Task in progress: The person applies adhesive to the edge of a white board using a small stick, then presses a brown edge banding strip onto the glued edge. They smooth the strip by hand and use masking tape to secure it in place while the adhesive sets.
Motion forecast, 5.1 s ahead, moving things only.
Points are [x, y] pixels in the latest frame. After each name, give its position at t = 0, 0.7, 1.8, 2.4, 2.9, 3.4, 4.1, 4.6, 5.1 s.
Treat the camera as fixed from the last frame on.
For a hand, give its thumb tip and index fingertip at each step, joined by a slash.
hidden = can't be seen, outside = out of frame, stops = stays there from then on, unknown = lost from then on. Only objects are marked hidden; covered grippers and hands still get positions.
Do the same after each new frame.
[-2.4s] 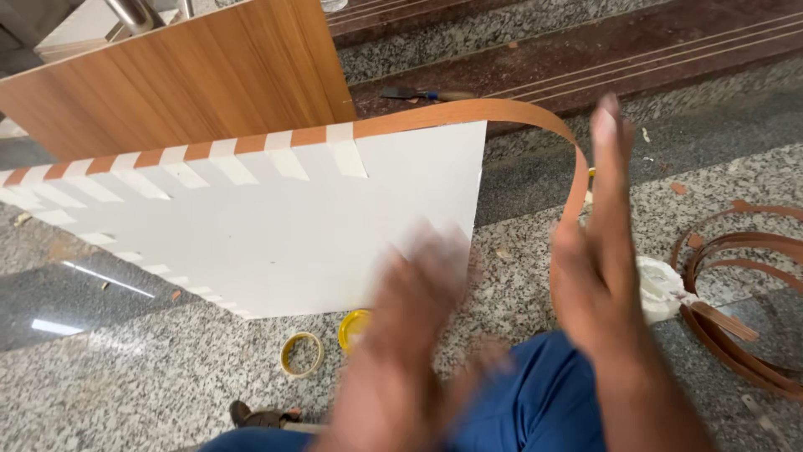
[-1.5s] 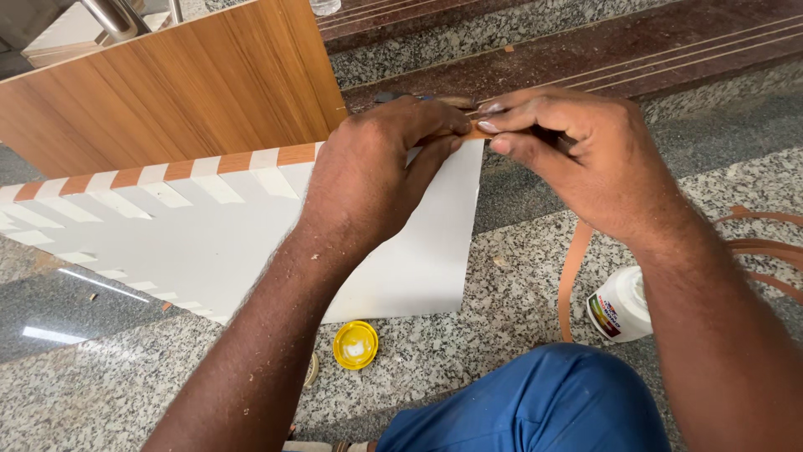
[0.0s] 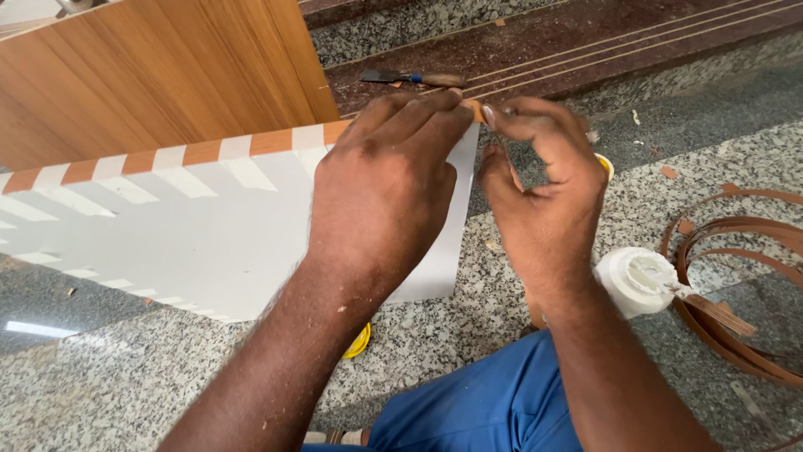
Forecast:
brown edge banding strip: [474, 110] [499, 90] [471, 28] [444, 53] [502, 153] [493, 188] [454, 238] stops
masking tape roll: [292, 410] [292, 410] [292, 410] [292, 410] [292, 410] [292, 410] [279, 364] [378, 342] [357, 340]
left hand: [433, 152]/[463, 110] [456, 140]/[485, 88] [488, 27]/[452, 64] [461, 55]/[431, 41] [384, 177]/[356, 141] [337, 190]/[313, 141] [289, 380]/[281, 364] [366, 333]/[383, 323] [392, 364]/[397, 349]
right hand: [490, 150]/[493, 131] [506, 133]/[504, 104] [502, 112]/[496, 80] [467, 132]/[461, 101] [509, 179]/[503, 155] [487, 203]/[482, 180] [481, 285]/[471, 303] [407, 343]/[425, 324] [401, 334]/[405, 320]

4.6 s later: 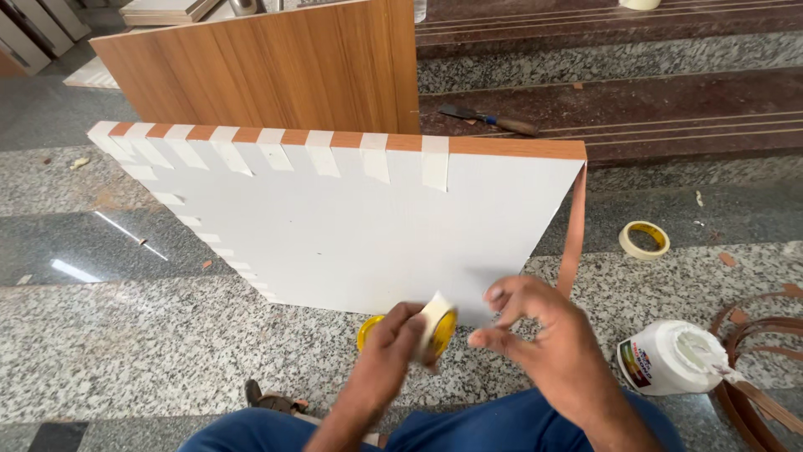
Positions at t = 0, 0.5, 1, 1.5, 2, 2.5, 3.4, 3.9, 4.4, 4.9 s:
masking tape roll: [435, 329] [440, 302] [421, 254] [457, 203] [463, 192] [470, 221] [463, 238] [472, 240] [511, 256] [493, 239]
left hand: [420, 321]/[435, 319] [463, 341]/[469, 329] [452, 253]/[458, 279] [475, 199]/[498, 232] [478, 188]/[496, 226] [476, 214]/[495, 249] [475, 223]/[493, 260] [473, 226]/[500, 258] [535, 294]/[546, 292] [515, 238]/[525, 268]
right hand: [473, 331]/[493, 318] [481, 310]/[483, 300] [474, 143]/[493, 154] [476, 104]/[480, 107] [479, 141]/[469, 162] [488, 172]/[486, 166] [479, 192]/[493, 185] [479, 211]/[504, 177] [549, 250]/[535, 212] [531, 131]/[523, 146]

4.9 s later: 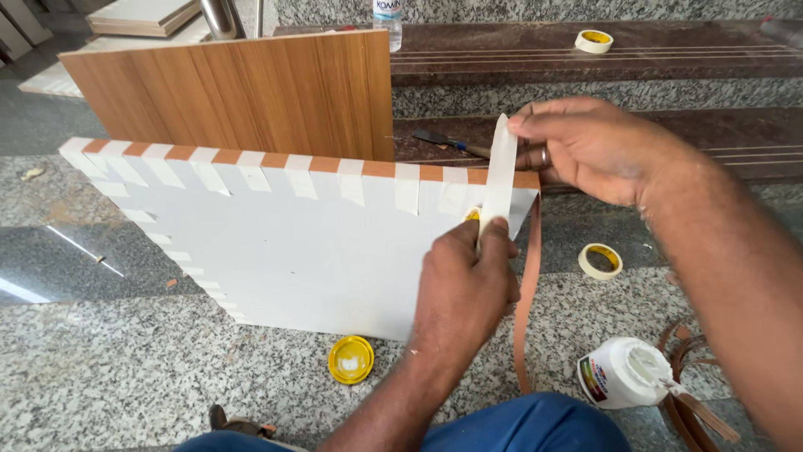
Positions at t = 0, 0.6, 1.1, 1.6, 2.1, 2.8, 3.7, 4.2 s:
masking tape roll: [481, 226] [508, 223] [504, 251] [509, 258] [513, 265] [521, 300] [437, 356] [435, 362]
left hand: [501, 228]/[510, 261] [523, 228]/[543, 258] [512, 238]/[528, 272] [510, 235]/[529, 274] [514, 238]/[530, 274] [511, 250]/[539, 278] [450, 360]/[449, 382] [466, 368]/[452, 367]
right hand: [515, 122]/[506, 138] [517, 136]/[529, 137] [510, 171]/[496, 184] [480, 220]/[469, 237] [513, 213]/[519, 210] [511, 227]/[510, 206] [511, 224]/[511, 196] [513, 236]/[510, 194]

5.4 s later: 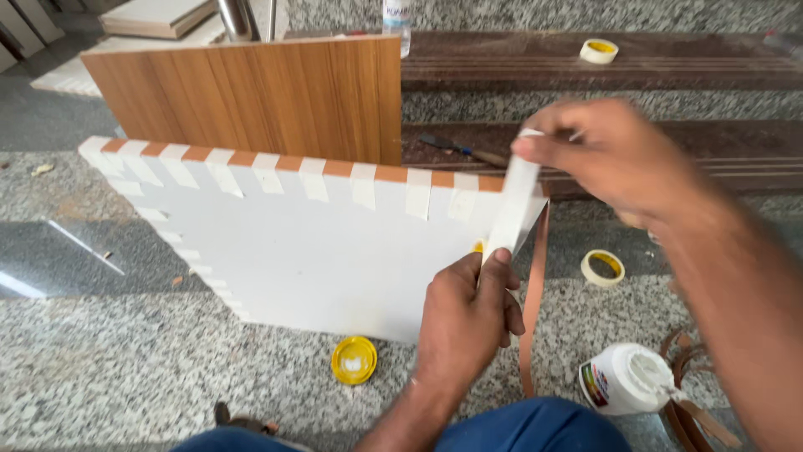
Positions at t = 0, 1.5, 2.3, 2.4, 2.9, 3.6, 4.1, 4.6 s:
white board: [333, 247] [333, 247] [333, 247] [333, 247] [333, 247] [333, 247] [372, 272] [355, 264]
masking tape roll: [487, 256] [495, 257] [434, 375] [394, 358] [354, 382] [295, 417] stops
left hand: [507, 252]/[518, 292] [494, 225]/[509, 266] [448, 335]/[453, 367] [402, 363]/[384, 372] [379, 328]/[358, 325] [445, 243]/[436, 129] [489, 246]/[462, 180] [460, 240]/[424, 198]
right hand: [523, 145]/[528, 152] [487, 216]/[508, 181] [482, 230]/[508, 181] [481, 239]/[507, 183] [463, 222]/[486, 183] [528, 250]/[571, 173] [488, 354]/[499, 362] [464, 339]/[497, 306]

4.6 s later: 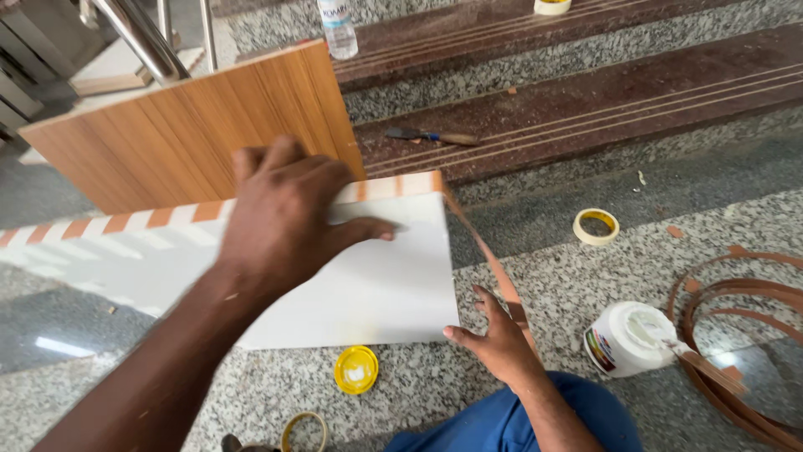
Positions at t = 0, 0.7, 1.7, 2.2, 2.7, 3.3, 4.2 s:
white board: [307, 279] [202, 232] [295, 263] hidden hidden [340, 249] [337, 244]
brown edge banding strip: [492, 261] [417, 161] [352, 195] [405, 254] [398, 256] [341, 210] [210, 164]
left hand: [386, 239]/[342, 203] outside [31, 237]/[68, 255] unknown
right hand: [444, 329]/[478, 289] [417, 222]/[437, 192] [440, 207]/[470, 163] [477, 317]/[473, 309] [502, 319]/[499, 327] [444, 297]/[473, 258] [469, 156]/[479, 151]

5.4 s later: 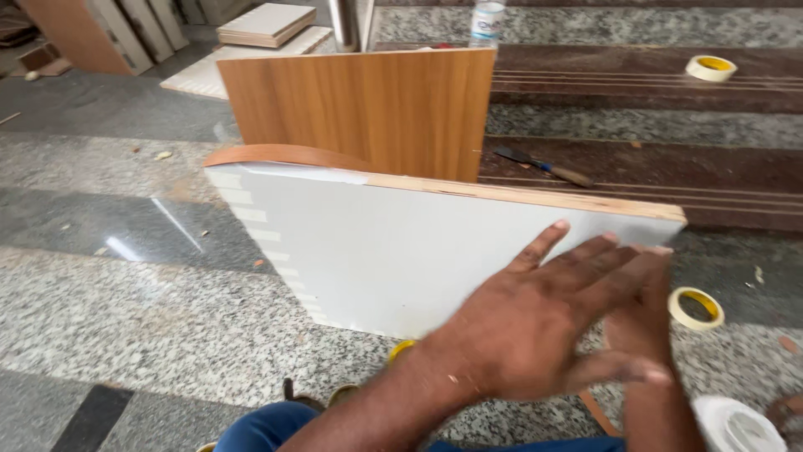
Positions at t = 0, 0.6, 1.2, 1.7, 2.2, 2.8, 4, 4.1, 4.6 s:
white board: [420, 251] [421, 254] [497, 271] [512, 268] [495, 272] [482, 274] [471, 277] stops
small glue spreading stick: outside outside outside outside [707, 411] [700, 423] [704, 404] [694, 404] [752, 409]
left hand: [615, 326]/[587, 216] [771, 340]/[728, 263] outside [772, 449]/[771, 442] [692, 399]/[666, 382] [647, 418]/[642, 408] [645, 403]/[640, 367] [640, 402]/[636, 375] [686, 399]/[679, 411]
right hand: [615, 278]/[615, 229] [598, 265]/[613, 235] [583, 269]/[582, 247] [580, 271]/[587, 252] [573, 279]/[586, 258] [568, 285]/[585, 263] [561, 292]/[587, 273] stops

